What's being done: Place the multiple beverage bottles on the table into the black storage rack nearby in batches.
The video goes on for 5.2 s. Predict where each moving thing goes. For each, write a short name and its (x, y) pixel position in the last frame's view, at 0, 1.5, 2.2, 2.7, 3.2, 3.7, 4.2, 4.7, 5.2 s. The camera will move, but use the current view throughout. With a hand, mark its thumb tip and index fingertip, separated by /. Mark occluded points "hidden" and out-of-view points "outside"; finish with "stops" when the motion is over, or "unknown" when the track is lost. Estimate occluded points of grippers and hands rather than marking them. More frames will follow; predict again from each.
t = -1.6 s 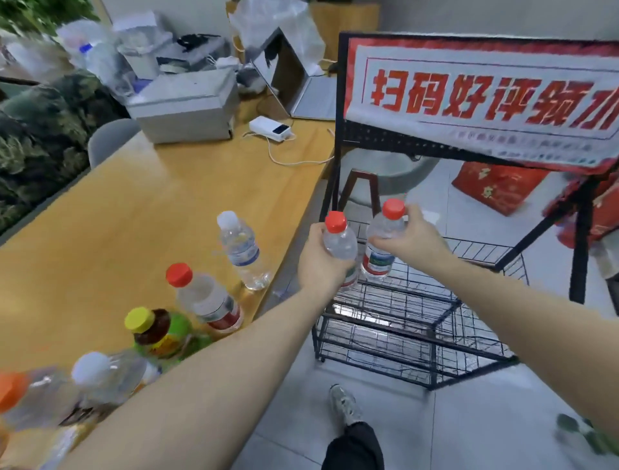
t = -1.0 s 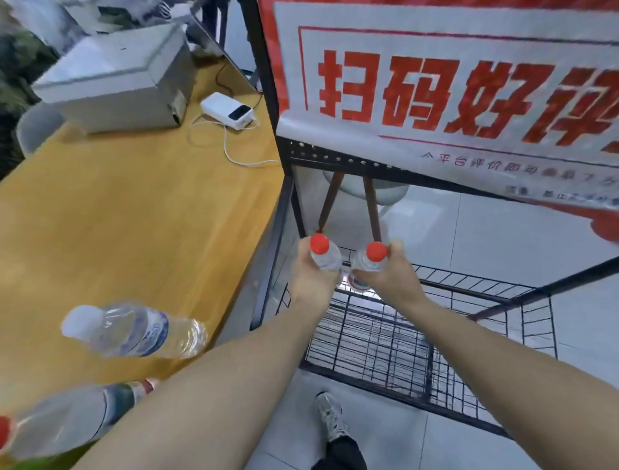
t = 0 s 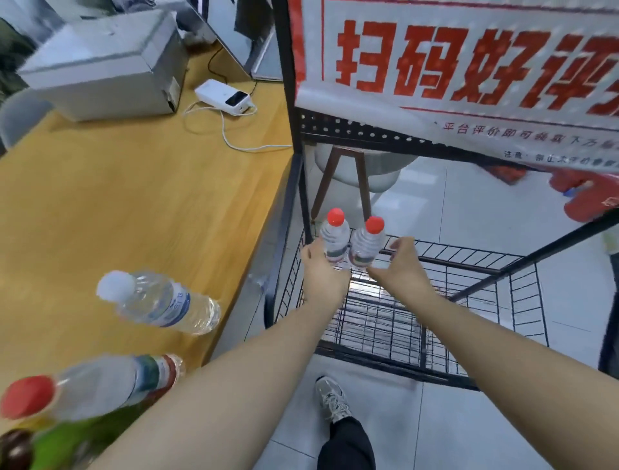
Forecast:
red-capped water bottle: (102, 386) (121, 370) (207, 296) (375, 270) (408, 262) (408, 257) (401, 252) stops
white-capped water bottle with blue label: (162, 302) (165, 304) (299, 263) (440, 268) (451, 257) (446, 258) (440, 258) (434, 261) (434, 261)
left hand: (345, 268)/(333, 248) (159, 366)/(123, 381) (249, 320)/(209, 301) (399, 298)/(377, 275) (421, 277)/(410, 266) (413, 268)/(408, 261) (412, 286)/(396, 273) (308, 359)/(302, 346) (147, 452)/outside
right hand: (362, 267)/(388, 248) (146, 344)/(164, 292) (272, 300)/(296, 247) (416, 290)/(449, 265) (430, 267)/(458, 251) (427, 265)/(450, 251) (419, 271)/(451, 252) (337, 339)/(342, 325) (127, 469)/(129, 397)

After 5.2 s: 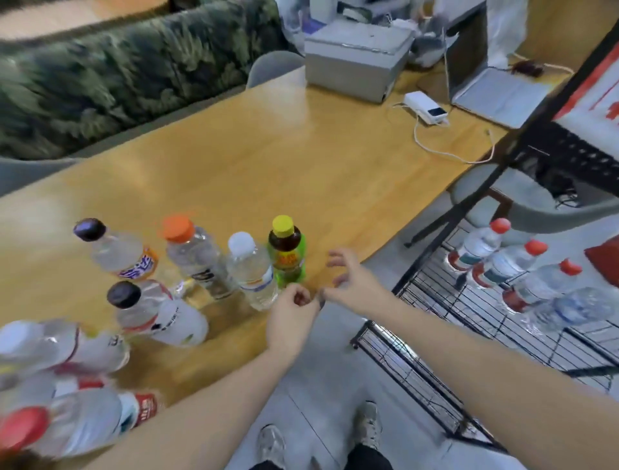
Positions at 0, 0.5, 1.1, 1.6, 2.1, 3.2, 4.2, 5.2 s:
white-capped clear bottle with blue and yellow label: (252, 271) (245, 272) (336, 244) (544, 308) (617, 342) outside stops
green-labeled tea bottle with yellow cap: (286, 252) (285, 250) (392, 275) (615, 357) outside outside outside outside
left hand: (320, 292)/(309, 305) (270, 287)/(239, 274) (352, 272)/(333, 253) (545, 341)/(536, 320) (614, 366)/(609, 347) (617, 359)/(613, 347) (603, 364)/(598, 352) (589, 364)/(585, 354)
right hand: (316, 290)/(325, 253) (274, 277)/(292, 238) (372, 295)/(396, 264) (572, 352)/outside outside outside outside outside

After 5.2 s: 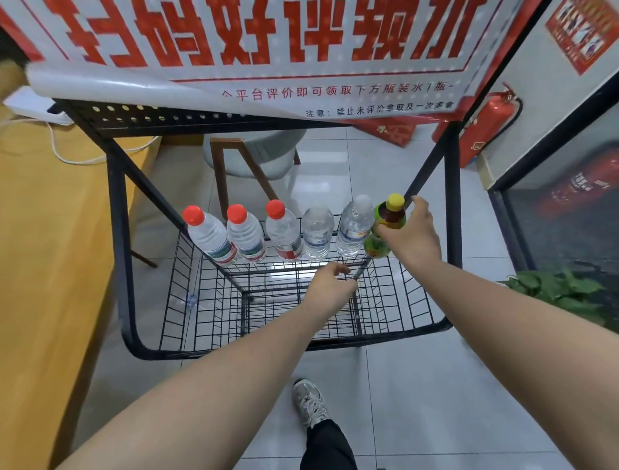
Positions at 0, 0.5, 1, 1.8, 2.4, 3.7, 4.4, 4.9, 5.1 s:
black-capped bottle with white label: hidden hidden outside outside outside (204, 288) (203, 269) stops
orange-capped Gatorade bottle: hidden hidden outside outside outside (247, 277) (245, 260) (245, 265) (245, 265)
left hand: (351, 281)/(349, 269) (295, 301)/(290, 284) outside outside outside (232, 297)/(205, 279) (232, 275)/(211, 259) (218, 290)/(187, 273) (198, 329)/(182, 313)
right hand: (382, 225)/(412, 199) (305, 269)/(322, 255) outside outside outside (239, 302)/(246, 266) (233, 280)/(245, 253) (240, 300)/(260, 271) (235, 321)/(247, 309)

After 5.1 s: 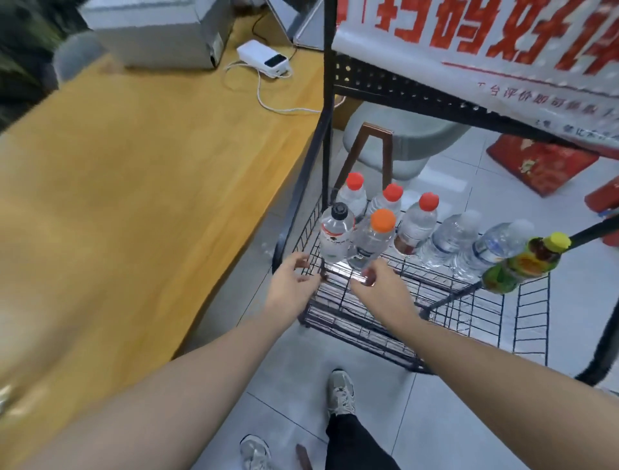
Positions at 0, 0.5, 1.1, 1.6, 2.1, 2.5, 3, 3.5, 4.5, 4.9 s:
red-capped water bottle: outside outside outside outside outside outside outside (85, 376) (421, 260) (425, 257)
red-capped water bottle: outside outside outside outside outside outside outside (171, 337) (466, 271) (467, 266)
left hand: (319, 274)/(308, 255) (156, 361)/(141, 355) outside outside outside outside outside (166, 369)/(130, 344) (422, 283)/(407, 259) (425, 276)/(408, 254)
right hand: (349, 281)/(362, 277) (157, 376)/(164, 355) outside outside outside outside outside (183, 353)/(208, 303) (433, 283)/(453, 264) (435, 277)/(451, 265)

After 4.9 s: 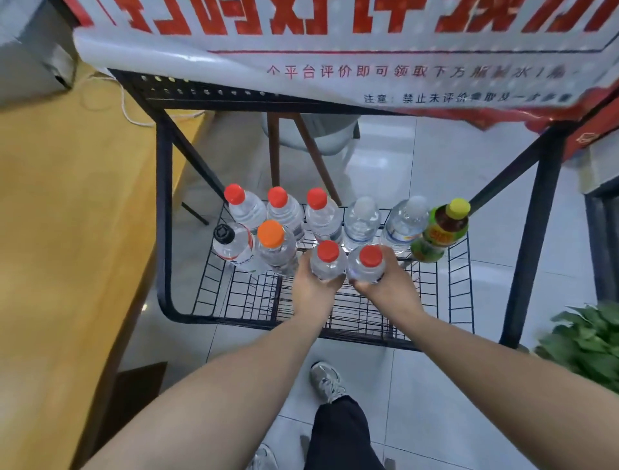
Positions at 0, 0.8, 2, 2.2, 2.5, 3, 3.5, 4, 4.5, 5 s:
red-capped water bottle: (367, 265) (361, 288) (358, 264) stops
left hand: (346, 273)/(325, 254) (321, 307)/(299, 284) (323, 310)/(313, 284) (317, 313)/(307, 288) (282, 319)/(275, 297) (40, 426)/(15, 433) outside outside outside outside
right hand: (350, 275)/(366, 257) (343, 307)/(375, 266) (333, 278)/(381, 248) (338, 286)/(385, 272) (300, 317)/(319, 317) (32, 438)/(51, 408) outside outside outside outside

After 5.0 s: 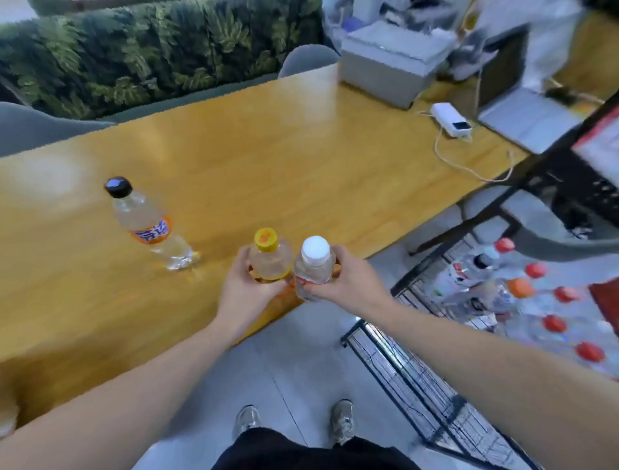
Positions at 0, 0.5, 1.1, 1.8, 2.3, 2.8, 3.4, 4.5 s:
red-capped water bottle: (575, 351) (575, 351) (575, 351) (575, 351) (575, 351) (575, 351) (575, 351) (535, 400)
yellow-capped bottle with orange label: (270, 258) (480, 310) (589, 411) (576, 407) (579, 406) (581, 409) (579, 403) (588, 405)
white-capped bottle with white and red label: (314, 266) (539, 351) outside outside outside outside (613, 441) (613, 441)
left hand: (290, 282)/(272, 254) (499, 350)/(504, 315) outside (606, 429)/(594, 403) (596, 425)/(592, 406) (600, 432)/(590, 421) (588, 424)/(578, 417) (499, 397)/(525, 384)
right hand: (300, 287)/(319, 251) (528, 352)/(560, 341) outside outside outside outside (593, 453)/(610, 461) (518, 423)/(530, 387)

